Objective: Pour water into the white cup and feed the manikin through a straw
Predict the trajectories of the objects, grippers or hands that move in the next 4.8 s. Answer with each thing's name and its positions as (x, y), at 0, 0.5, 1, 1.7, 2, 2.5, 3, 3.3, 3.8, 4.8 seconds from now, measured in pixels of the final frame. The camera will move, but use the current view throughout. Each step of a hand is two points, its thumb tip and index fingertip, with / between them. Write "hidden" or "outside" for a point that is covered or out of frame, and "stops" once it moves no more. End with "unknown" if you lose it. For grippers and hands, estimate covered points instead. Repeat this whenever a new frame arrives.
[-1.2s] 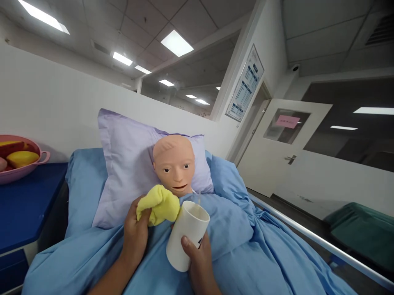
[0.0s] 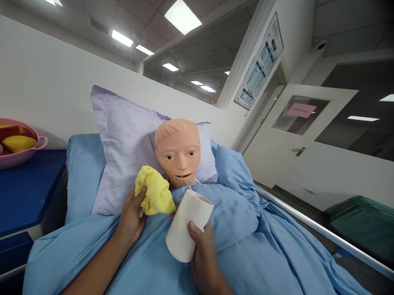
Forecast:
right hand: (189, 222)/(185, 212) (184, 223)/(183, 212) (190, 220)/(186, 210) (196, 215)/(188, 205) (197, 216)/(188, 205) (195, 216)/(187, 206) (185, 220)/(184, 211) (180, 225)/(180, 212) (177, 227)/(178, 213) (177, 228)/(178, 213)

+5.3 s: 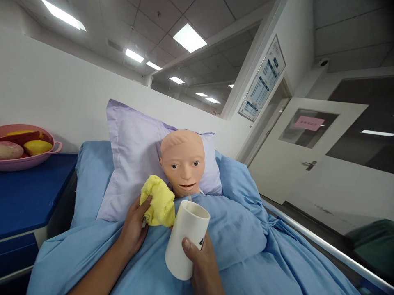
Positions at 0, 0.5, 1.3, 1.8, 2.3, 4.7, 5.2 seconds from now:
yellow cloth: (158, 202) (158, 201) (159, 202) (159, 202) (159, 202) (200, 181) (197, 188)
white cup with straw: (187, 240) (187, 240) (189, 239) (193, 237) (196, 236) hidden hidden
left hand: (154, 195)/(156, 189) (153, 196)/(156, 189) (153, 196)/(156, 189) (153, 196)/(155, 189) (153, 196)/(155, 188) (194, 201)/(204, 196) (190, 205)/(202, 199)
right hand: (183, 237)/(183, 223) (183, 238)/(182, 222) (187, 237)/(186, 223) (193, 235)/(189, 221) (197, 234)/(192, 219) unknown

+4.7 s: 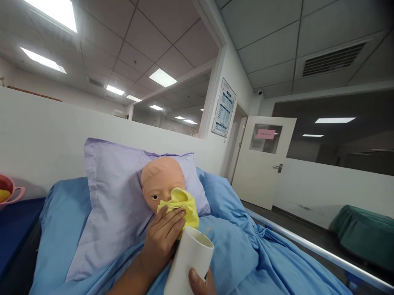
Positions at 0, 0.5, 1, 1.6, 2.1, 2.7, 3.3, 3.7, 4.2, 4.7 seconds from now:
yellow cloth: (182, 206) (179, 214) (178, 222) (172, 226) (179, 215) (177, 222) (165, 230) (180, 210) (165, 229) (186, 210)
left hand: (178, 229)/(187, 222) (174, 235)/(185, 226) (172, 236)/(181, 228) (159, 236)/(170, 226) (176, 226)/(181, 217) (168, 232)/(174, 222) (147, 237)/(162, 229) (184, 226)/(191, 219) (172, 245)/(177, 241) (186, 217)/(196, 212)

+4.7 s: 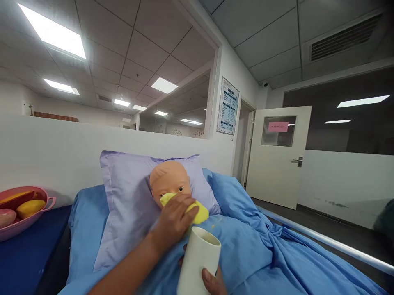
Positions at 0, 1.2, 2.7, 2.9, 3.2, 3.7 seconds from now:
yellow cloth: (190, 208) (185, 203) (155, 217) (166, 221) (174, 233) (185, 220)
white cup with straw: (199, 262) (198, 269) (202, 270) stops
left hand: (190, 214)/(199, 209) (204, 211)/(205, 210) (155, 211)/(153, 210) (174, 223)/(174, 222) (174, 241)/(178, 245) (182, 230)/(193, 220)
right hand: (202, 268)/(189, 252) (201, 276)/(194, 257) (206, 259)/(198, 248) (206, 259)/(198, 244) (205, 259)/(199, 244) (203, 257)/(198, 242)

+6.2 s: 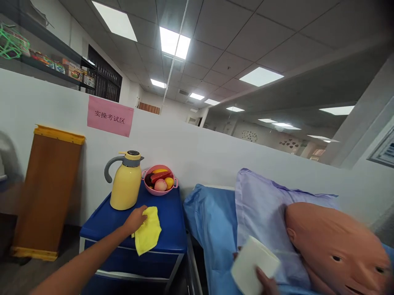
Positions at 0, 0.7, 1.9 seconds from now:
yellow cloth: (148, 230) (150, 221) (150, 220)
left hand: (147, 216)/(149, 211) (151, 206)/(152, 205) (152, 206)/(154, 205)

